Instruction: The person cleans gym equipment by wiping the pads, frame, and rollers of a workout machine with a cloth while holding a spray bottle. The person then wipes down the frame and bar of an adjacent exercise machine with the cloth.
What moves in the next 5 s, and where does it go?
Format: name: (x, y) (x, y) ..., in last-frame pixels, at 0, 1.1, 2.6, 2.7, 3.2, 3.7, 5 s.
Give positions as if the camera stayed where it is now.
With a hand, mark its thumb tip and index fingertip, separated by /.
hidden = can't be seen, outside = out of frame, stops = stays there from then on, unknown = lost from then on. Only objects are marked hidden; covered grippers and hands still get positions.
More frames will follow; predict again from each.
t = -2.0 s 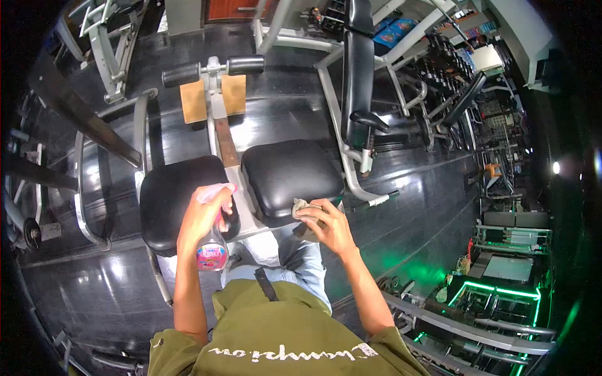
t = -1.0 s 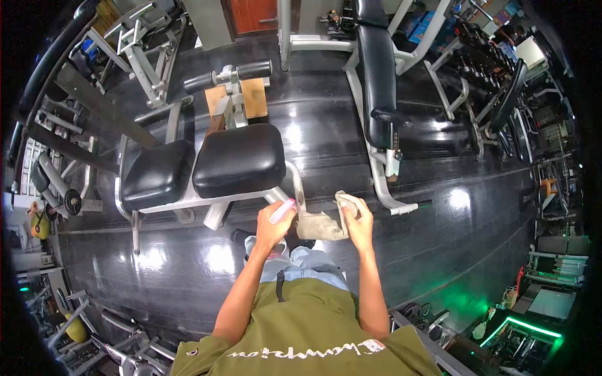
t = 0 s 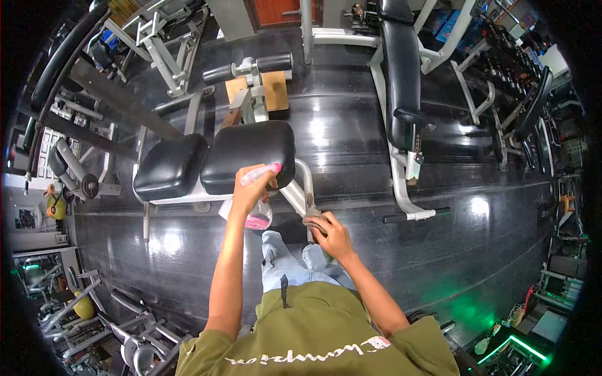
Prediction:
beige cleaning cloth: (315, 224) (309, 174) (310, 204) (320, 191) (322, 210) (318, 269) (297, 258)
left hand: (274, 166)/(274, 179) (275, 165)/(273, 181) (277, 172)/(275, 185) (277, 173)/(275, 187) (272, 173)/(272, 185) (272, 174)/(273, 185) (280, 193)/(278, 197)
right hand: (315, 226)/(309, 217) (311, 161)/(310, 154) (309, 203)/(305, 196) (307, 202)/(303, 194) (322, 211)/(321, 200) (319, 254)/(316, 248) (315, 249)/(313, 241)

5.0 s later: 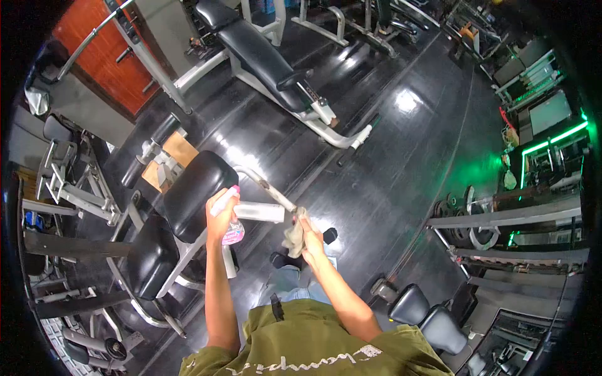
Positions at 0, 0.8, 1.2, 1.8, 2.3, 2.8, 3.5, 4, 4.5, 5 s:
clear spray bottle with pink nozzle: (230, 222) (303, 176) (332, 141) (271, 116) (197, 128) (183, 147) (177, 168) (177, 173) (164, 174) (161, 175)
beige cleaning cloth: (295, 235) (362, 140) (365, 124) (310, 85) (219, 86) (182, 121) (160, 146) (165, 155) (168, 207) (174, 208)
left hand: (235, 193)/(237, 198) (302, 145)/(304, 155) (335, 113)/(334, 121) (265, 92)/(269, 98) (176, 118)/(182, 119) (159, 158)/(166, 158) (170, 190)/(175, 188) (168, 195)/(176, 199) (152, 193)/(157, 189) (151, 191)/(158, 184)
right hand: (300, 215)/(295, 212) (368, 127)/(359, 121) (364, 117)/(358, 109) (310, 77)/(304, 75) (214, 80)/(211, 82) (173, 120)/(173, 126) (150, 152)/(156, 159) (154, 161)/(161, 165) (173, 209)/(166, 219) (174, 210)/(169, 216)

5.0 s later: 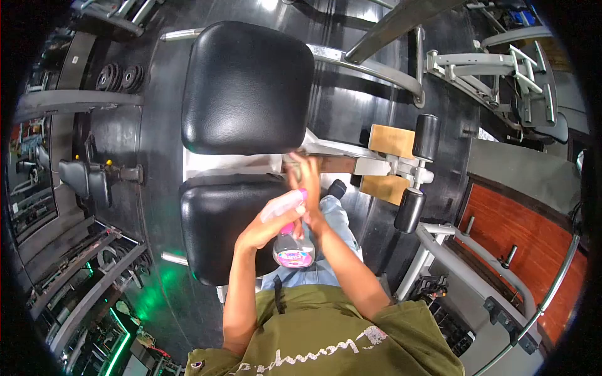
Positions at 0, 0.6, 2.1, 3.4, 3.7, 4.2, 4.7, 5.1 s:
clear spray bottle with pink nozzle: (293, 239) (298, 237) (312, 212) (315, 226) (317, 230) (319, 226) (319, 218) (341, 193)
beige cleaning cloth: (293, 167) (297, 166) (325, 146) (307, 189) (281, 188) (317, 184) (311, 184) (353, 206)
left hand: (302, 204)/(304, 213) (304, 206)/(305, 208) (330, 193)/(326, 195) (302, 197)/(303, 210) (295, 199)/(298, 211) (306, 193)/(306, 208) (313, 180)/(316, 197) (360, 179)/(349, 184)
right hand: (292, 164)/(296, 151) (297, 175)/(300, 158) (325, 149)/(332, 146) (322, 176)/(312, 174) (290, 172)/(279, 173) (331, 163)/(324, 160) (331, 168)/(323, 164) (369, 189)/(364, 190)

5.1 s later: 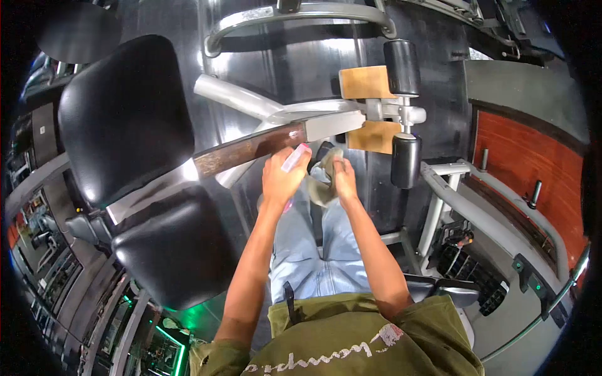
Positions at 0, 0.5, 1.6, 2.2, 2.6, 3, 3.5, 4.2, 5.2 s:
clear spray bottle with pink nozzle: (290, 174) (295, 146) (288, 144) (288, 146) (288, 146) (289, 148) (289, 157) (286, 163) (307, 149)
beige cleaning cloth: (324, 179) (345, 137) (332, 110) (341, 109) (363, 121) (351, 120) (311, 145) (312, 147) (350, 141)
left hand: (308, 150)/(301, 159) (308, 137)/(298, 135) (302, 137)/(294, 135) (300, 141)/(291, 137) (299, 143)/(289, 139) (302, 142)/(291, 139) (304, 136)/(293, 139) (299, 140)/(292, 139) (319, 137)/(301, 136)
right hand: (337, 153)/(334, 154) (344, 132)/(346, 125) (325, 105)/(331, 103) (334, 110)/(338, 105) (351, 102)/(358, 103) (344, 120)/(345, 115) (317, 140)/(323, 135) (346, 129)/(344, 130) (361, 118)/(353, 117)

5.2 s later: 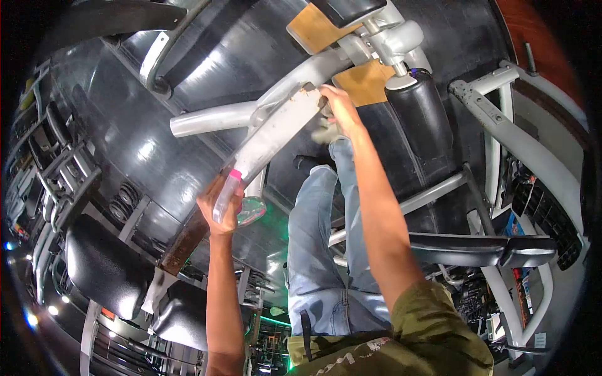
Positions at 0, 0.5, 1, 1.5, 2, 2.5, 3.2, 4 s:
clear spray bottle with pink nozzle: (241, 203) (240, 204) (241, 203) (243, 206) (371, 163) (381, 147) (382, 127) (377, 131)
beige cleaning cloth: (325, 125) (340, 114) (323, 88) (372, 150) (448, 169) (448, 113) (439, 91) (445, 100)
left hand: (242, 186)/(235, 181) (240, 188)/(236, 183) (242, 186)/(237, 183) (239, 187)/(239, 181) (389, 163)/(375, 159) (413, 129)/(402, 123) (407, 100)/(389, 99) (396, 102)/(371, 90)
right hand: (320, 87)/(315, 88) (333, 104)/(335, 96) (318, 89)/(320, 79) (371, 143)/(375, 136) (453, 163)/(456, 158) (442, 116)/(450, 103) (439, 92)/(443, 80) (445, 105)/(445, 93)

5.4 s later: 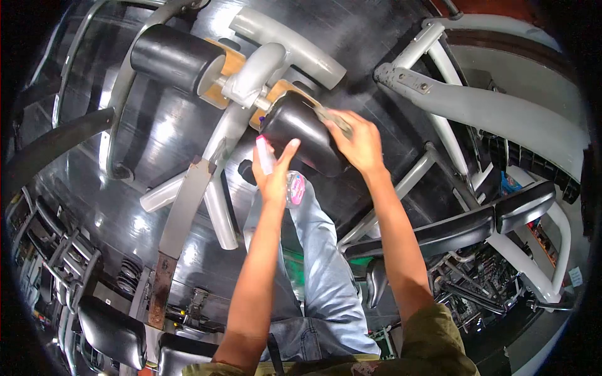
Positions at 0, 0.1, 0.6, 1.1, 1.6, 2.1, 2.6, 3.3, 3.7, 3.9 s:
clear spray bottle with pink nozzle: (285, 179) (290, 171) (279, 176) (286, 172) (275, 172) (272, 169) (274, 176) (299, 165) (295, 164) (294, 164)
beige cleaning cloth: (335, 121) (360, 140) (311, 99) (315, 92) (359, 154) (356, 126) (303, 85) (345, 165) (332, 171) (346, 151)
black padded roller: (307, 133) (309, 132) (306, 136) (308, 134) (309, 133) (309, 132) (304, 131) (325, 143) stops
left hand: (293, 140)/(275, 137) (302, 131)/(278, 139) (286, 144)/(272, 144) (291, 135)/(271, 142) (281, 137)/(267, 137) (289, 139)/(267, 140) (284, 143)/(269, 142) (335, 129)/(329, 126) (329, 123)/(322, 128) (329, 122)/(320, 128)
right hand: (330, 121)/(330, 110) (349, 138)/(350, 127) (310, 104)/(311, 91) (308, 93)/(310, 84) (350, 128)/(349, 118) (348, 129)/(345, 118) (302, 89)/(304, 79) (360, 154)/(359, 145) (347, 161)/(344, 155) (353, 144)/(352, 138)

